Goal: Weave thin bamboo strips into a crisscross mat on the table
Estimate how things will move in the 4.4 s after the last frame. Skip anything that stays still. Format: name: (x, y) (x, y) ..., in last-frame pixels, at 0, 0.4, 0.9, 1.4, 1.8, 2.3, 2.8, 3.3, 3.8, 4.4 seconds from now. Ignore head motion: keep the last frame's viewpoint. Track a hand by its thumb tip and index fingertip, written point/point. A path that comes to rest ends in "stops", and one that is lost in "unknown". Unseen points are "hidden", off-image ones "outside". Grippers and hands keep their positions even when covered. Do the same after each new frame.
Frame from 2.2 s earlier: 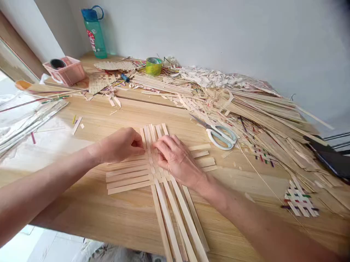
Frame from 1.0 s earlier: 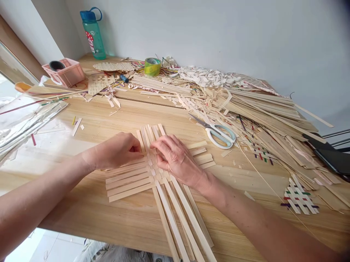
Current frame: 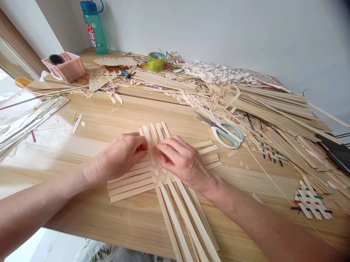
cross-shaped woven bamboo mat: (163, 166) (163, 166) (163, 167) (163, 167) (163, 166) (164, 166) (172, 159) (169, 159) (174, 161) (219, 86)
left hand: (142, 151)/(144, 155) (143, 149)/(138, 155) (143, 152)/(134, 159) (142, 153)/(135, 160) (142, 155)/(134, 161) (142, 156)/(132, 162) (144, 149)/(144, 152) (151, 144)/(145, 150) (151, 138)/(147, 146) unknown
right hand: (166, 152)/(155, 152) (167, 154)/(156, 155) (165, 153)/(154, 153) (168, 152)/(155, 145) (164, 154)/(157, 149) (162, 155)/(167, 147) (170, 146)/(179, 143) (160, 151)/(164, 142) (179, 151)/(188, 142) (256, 104)/(227, 88)

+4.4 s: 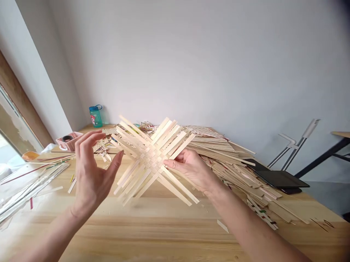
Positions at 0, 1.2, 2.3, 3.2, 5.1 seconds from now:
cross-shaped woven bamboo mat: (153, 156) (139, 179) (145, 195) (146, 203) (147, 214)
left hand: (118, 151)/(105, 132) (128, 172)/(133, 169) (137, 186)/(137, 192) (140, 194)/(142, 200) (143, 203)/(145, 206)
right hand: (163, 162)/(159, 154) (165, 166)/(158, 163) (151, 182)/(156, 181) (157, 174)/(157, 174) (153, 192)/(156, 192)

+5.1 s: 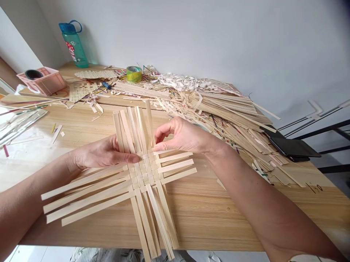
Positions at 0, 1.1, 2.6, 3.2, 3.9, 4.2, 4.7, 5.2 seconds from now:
cross-shaped woven bamboo mat: (144, 172) (146, 171) (144, 146) stops
left hand: (140, 161)/(142, 163) (141, 161)/(144, 161) (128, 131)/(127, 136) (129, 134)/(125, 141) (126, 134)/(125, 139) (125, 134)/(123, 139) (125, 136)/(122, 141) (124, 135)/(124, 139)
right hand: (153, 150)/(157, 150) (153, 143)/(163, 149) (141, 150)/(140, 139) (141, 150)/(135, 135) (140, 150)/(136, 140) (138, 148)/(136, 142) (138, 146)/(133, 138) (138, 146)/(132, 140)

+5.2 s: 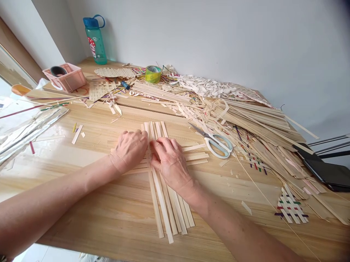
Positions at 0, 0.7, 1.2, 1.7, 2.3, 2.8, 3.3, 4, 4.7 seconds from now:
left hand: (143, 140)/(141, 143) (143, 140)/(140, 143) (142, 142)/(137, 146) (142, 142)/(139, 145) (140, 142)/(145, 142) (140, 142)/(137, 149) (140, 141)/(137, 148) (138, 141)/(137, 144) (141, 150)/(147, 149)
right hand: (156, 153)/(150, 147) (156, 154)/(151, 146) (156, 154)/(151, 148) (155, 154)/(151, 146) (158, 153)/(154, 150) (158, 155)/(154, 149) (157, 155)/(151, 145) (156, 156)/(150, 146) (163, 149)/(164, 136)

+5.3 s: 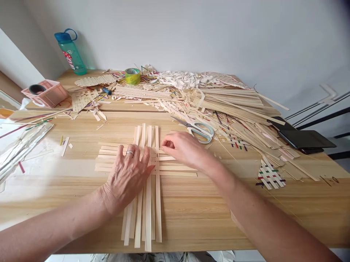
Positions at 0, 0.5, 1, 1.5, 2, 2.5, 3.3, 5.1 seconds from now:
left hand: (150, 163)/(147, 149) (146, 161)/(147, 152) (141, 154)/(146, 151) (143, 152)/(146, 154) (143, 153)/(146, 153) (134, 147)/(133, 147) (135, 148)/(134, 146) unknown
right hand: (164, 146)/(164, 151) (162, 151)/(162, 150) (154, 154)/(155, 152) (151, 151)/(152, 154) (151, 151)/(152, 152) (150, 150)/(155, 145) (147, 157)/(151, 149) (148, 155)/(149, 142)

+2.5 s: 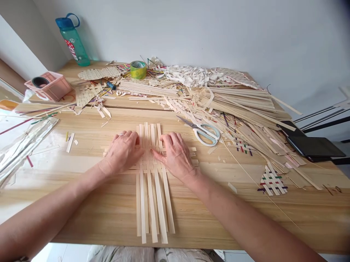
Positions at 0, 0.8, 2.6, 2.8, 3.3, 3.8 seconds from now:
cross-shaped woven bamboo mat: (151, 158) (149, 161) (151, 161) (150, 159) (150, 160) (143, 133)
right hand: (154, 149)/(159, 145) (151, 157)/(155, 149) (152, 154)/(153, 142) (155, 149)/(156, 140) (170, 132)/(169, 131) (160, 145)/(158, 145)

